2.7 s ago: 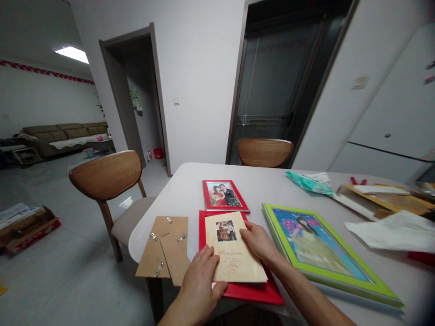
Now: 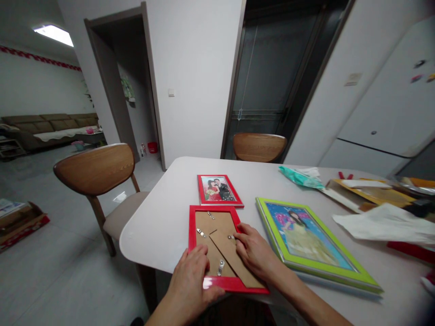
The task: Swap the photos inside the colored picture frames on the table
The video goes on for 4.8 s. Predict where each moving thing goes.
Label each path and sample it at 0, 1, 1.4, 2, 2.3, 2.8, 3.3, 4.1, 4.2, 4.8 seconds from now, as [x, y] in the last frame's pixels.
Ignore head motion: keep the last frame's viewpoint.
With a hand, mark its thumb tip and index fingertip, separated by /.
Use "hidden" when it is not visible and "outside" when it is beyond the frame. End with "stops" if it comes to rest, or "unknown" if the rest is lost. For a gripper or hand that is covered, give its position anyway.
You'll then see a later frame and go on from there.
red picture frame with purple portrait: [222, 245] [222, 245] [222, 245] [222, 245] [222, 245] [220, 237] [269, 220] [311, 233] [311, 237] [311, 237]
brown backing board with stand: [219, 244] [219, 244] [219, 244] [219, 244] [219, 244] [218, 236] hidden hidden hidden hidden
small red picture frame: [218, 189] [218, 189] [218, 189] [218, 189] [218, 189] [218, 189] [218, 189] [218, 189] [221, 188] [208, 231]
wedding photo of couple in red dress and dark suit: [218, 189] [218, 189] [218, 189] [218, 189] [218, 189] [218, 189] [218, 189] [218, 189] [221, 187] [208, 229]
left hand: [219, 296]/[213, 269] [216, 297]/[210, 277] [218, 300]/[211, 279] [216, 300]/[210, 276] [217, 300]/[211, 263] [217, 285]/[215, 272] [257, 241]/[232, 212] [233, 217]/[228, 200] [225, 214]/[221, 197] [217, 296]/[220, 257]
right hand: [238, 239]/[232, 242] [215, 249]/[206, 248] [201, 242]/[201, 243] [211, 213]/[212, 218] [212, 212]/[212, 214] [243, 219]/[235, 215] [286, 218]/[281, 204] [283, 222]/[274, 208] [250, 227]/[242, 212] [233, 236]/[231, 221]

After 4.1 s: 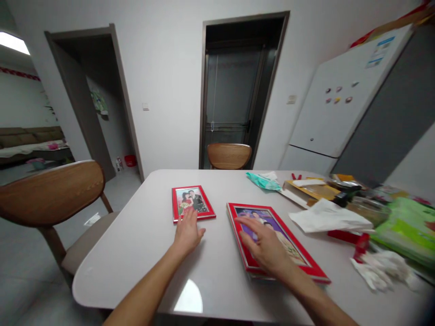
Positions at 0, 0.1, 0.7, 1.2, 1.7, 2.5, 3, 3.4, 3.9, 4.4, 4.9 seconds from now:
small red picture frame: [192, 202] [191, 203] [175, 254] [146, 249] [159, 262] [154, 268] stops
wedding photo of couple in red dress and dark suit: [192, 201] [191, 202] [177, 250] hidden hidden hidden hidden hidden hidden hidden hidden
left hand: [204, 232]/[199, 214] [196, 229]/[192, 212] outside/[190, 280] [161, 281]/[152, 255] [150, 300]/[139, 275] [160, 306]/[156, 276] [164, 307]/[163, 297] [163, 307]/[163, 299] [164, 306]/[164, 295] [165, 301]/[164, 291] [163, 298]/[165, 274]
right hand: [244, 231]/[237, 218] [216, 241]/[208, 226] [202, 253]/[201, 237] [189, 240]/[189, 225] [180, 269]/[173, 254] [180, 280]/[172, 269] [167, 266]/[163, 264] [158, 246]/[160, 250] [173, 230]/[174, 227] [198, 246]/[190, 240] [196, 240]/[193, 243]

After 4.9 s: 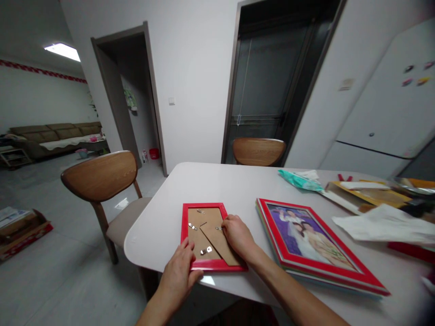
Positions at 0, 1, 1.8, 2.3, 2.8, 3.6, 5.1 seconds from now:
small red picture frame: [210, 235] [210, 235] [215, 227] [210, 230] [216, 239] [208, 238] [208, 238]
brown backing board with stand: [209, 235] [212, 219] [160, 232] [151, 233] stops
wedding photo of couple in red dress and dark suit: hidden hidden [216, 227] [208, 220] [181, 237] [181, 235] [217, 236]
left hand: [197, 270]/[198, 251] [200, 236]/[196, 222] [149, 230]/[144, 221] [220, 242]/[220, 219] [161, 246]/[154, 232] [178, 264]/[188, 240] [209, 266]/[209, 252]
right hand: [226, 227]/[222, 230] [221, 226]/[219, 220] [238, 228]/[237, 217] [227, 223]/[229, 202] [241, 237]/[237, 222] [198, 232]/[199, 215] [228, 226]/[227, 223]

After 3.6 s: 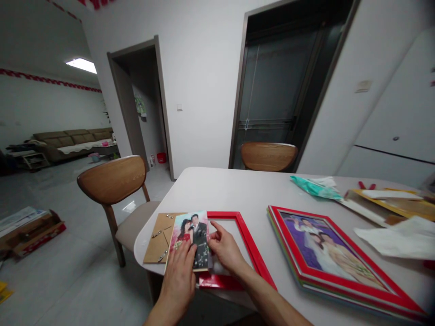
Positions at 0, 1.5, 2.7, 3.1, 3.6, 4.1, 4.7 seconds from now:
brown backing board with stand: [163, 238] [163, 238] [190, 226] [224, 242] [220, 245] stops
wedding photo of couple in red dress and dark suit: [190, 240] [226, 242] [222, 254] hidden hidden hidden hidden
left hand: [187, 270]/[197, 245] [219, 273]/[219, 259] [189, 257]/[184, 233] [223, 271]/[223, 253] [225, 289]/[221, 269] [219, 290]/[217, 274] [216, 290]/[214, 273]
right hand: [207, 237]/[208, 220] [238, 232]/[237, 229] [212, 244]/[205, 230] [246, 258]/[237, 248] [241, 265]/[234, 255] [229, 264]/[221, 259] [233, 252]/[225, 244]

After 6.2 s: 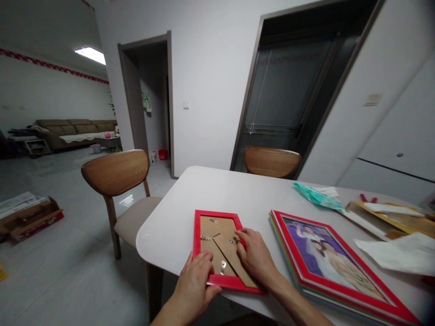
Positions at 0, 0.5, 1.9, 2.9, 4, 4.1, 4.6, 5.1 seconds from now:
red picture frame with purple portrait: [334, 260] [334, 260] [334, 260] [346, 266] [234, 197] stops
small red picture frame: [224, 249] [224, 249] [224, 225] [340, 253] [236, 196] stops
wedding photo of couple in red dress and dark suit: hidden hidden hidden [342, 252] [235, 194] stops
left hand: [217, 291]/[216, 267] [217, 291]/[217, 264] [217, 252]/[220, 249] [317, 283]/[287, 248] [216, 193]/[203, 184] [229, 185]/[211, 168] [242, 184]/[230, 174] [220, 175]/[235, 205]
right hand: [238, 241]/[231, 233] [205, 237]/[204, 243] [245, 228]/[234, 227] unknown

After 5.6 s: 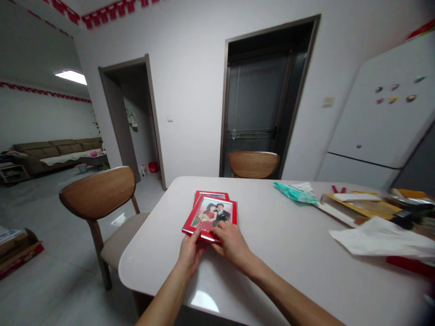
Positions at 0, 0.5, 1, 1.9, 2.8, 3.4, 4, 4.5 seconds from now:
small red picture frame: [211, 217] [214, 282] [220, 280] [211, 276] stops
brown backing board with stand: hidden [215, 281] [219, 279] [214, 276] [214, 276] [214, 276] [213, 275] [185, 266]
wedding photo of couple in red dress and dark suit: [212, 216] hidden hidden hidden hidden hidden hidden [227, 272]
left hand: [202, 227]/[203, 229] outside/[226, 300] outside/[250, 323] [193, 274]/[191, 252] [190, 269]/[193, 252] [190, 270]/[193, 253] [193, 270]/[193, 252] [170, 251]/[166, 241]
right hand: [215, 241]/[211, 233] [255, 237]/[247, 224] [239, 259]/[234, 239] [232, 261]/[226, 254] [196, 260]/[195, 259] [218, 309]/[208, 300] [220, 281]/[211, 264] [221, 260]/[218, 246]

